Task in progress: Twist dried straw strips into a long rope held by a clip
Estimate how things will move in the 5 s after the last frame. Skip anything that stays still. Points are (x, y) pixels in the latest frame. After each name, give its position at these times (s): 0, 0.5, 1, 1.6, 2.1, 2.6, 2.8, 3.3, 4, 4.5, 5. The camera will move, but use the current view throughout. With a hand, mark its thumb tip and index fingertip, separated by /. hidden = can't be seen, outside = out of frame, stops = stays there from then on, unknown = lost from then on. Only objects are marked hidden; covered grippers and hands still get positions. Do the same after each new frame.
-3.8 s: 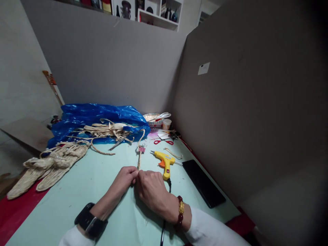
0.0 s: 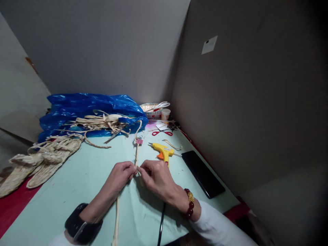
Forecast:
left hand: (139, 166)/(132, 176) (138, 165)/(132, 174) (137, 167)/(137, 177) (139, 172)/(139, 182) (136, 176)/(137, 184) (142, 166)/(138, 167) (142, 167)/(136, 170) (137, 170)/(133, 178) (139, 167)/(133, 176) (138, 167)/(133, 174) (136, 171)/(135, 178)
right hand: (141, 169)/(143, 176) (137, 179)/(139, 182) (137, 168)/(136, 177) (142, 169)/(139, 177) (137, 166)/(138, 171) (138, 169)/(135, 174) (139, 170)/(136, 178) (140, 172)/(144, 176) (136, 186)/(135, 187) (133, 171)/(134, 173) (140, 170)/(136, 174)

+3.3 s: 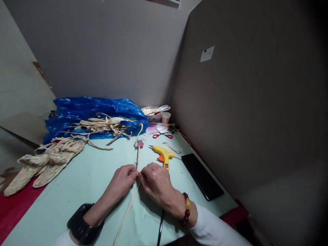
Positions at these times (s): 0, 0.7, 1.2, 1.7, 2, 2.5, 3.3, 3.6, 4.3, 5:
left hand: (138, 172)/(134, 179) (140, 169)/(134, 178) (139, 169)/(134, 176) (137, 173)/(136, 180) (138, 172)/(136, 180) (136, 172)/(132, 183) (135, 169)/(134, 178) (143, 171)/(140, 173) (138, 176)/(137, 183) (139, 177)/(138, 180)
right hand: (141, 174)/(144, 178) (137, 187)/(136, 188) (135, 172)/(135, 175) (140, 171)/(137, 176) (139, 170)/(138, 174) (139, 169)/(139, 174) (138, 171)/(140, 172) (140, 172)/(138, 174) (142, 177)/(142, 180) (140, 186)/(136, 183)

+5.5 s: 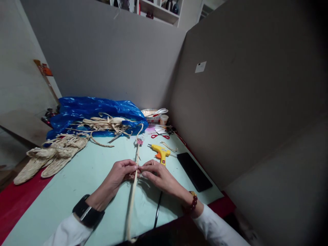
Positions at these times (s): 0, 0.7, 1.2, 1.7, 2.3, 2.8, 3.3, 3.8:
left hand: (140, 168)/(138, 169) (141, 168)/(137, 172) (142, 167)/(139, 169) (142, 166)/(138, 170) (142, 165)/(137, 171) (142, 166)/(141, 171) (141, 169)/(139, 173) (142, 169)/(141, 175)
right hand: (143, 173)/(138, 172) (142, 171)/(142, 173) (142, 169)/(142, 170) stops

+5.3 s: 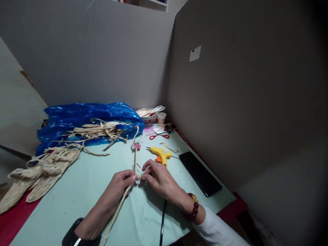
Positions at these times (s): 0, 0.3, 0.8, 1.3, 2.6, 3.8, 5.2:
right hand: (144, 175)/(143, 172) (145, 174)/(142, 176) (143, 170)/(140, 166) (142, 162)/(139, 164) (142, 163)/(139, 161) (155, 147)/(153, 147) (153, 185)/(153, 194)

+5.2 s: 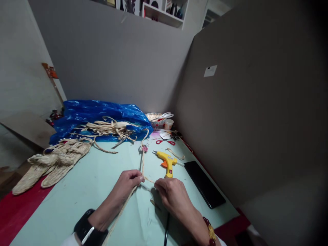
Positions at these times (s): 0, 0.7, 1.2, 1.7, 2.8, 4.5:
twisted straw rope: (141, 174) (140, 162) (139, 155) (141, 155) (142, 155) hidden
long dried straw strip: (98, 148) (98, 148) (98, 148) (97, 141) (96, 148) (129, 107)
right hand: (159, 189)/(159, 197) (122, 195)/(117, 199) (116, 153)/(115, 154) (116, 147)/(114, 145) (118, 157)/(115, 156) (149, 120)/(147, 118)

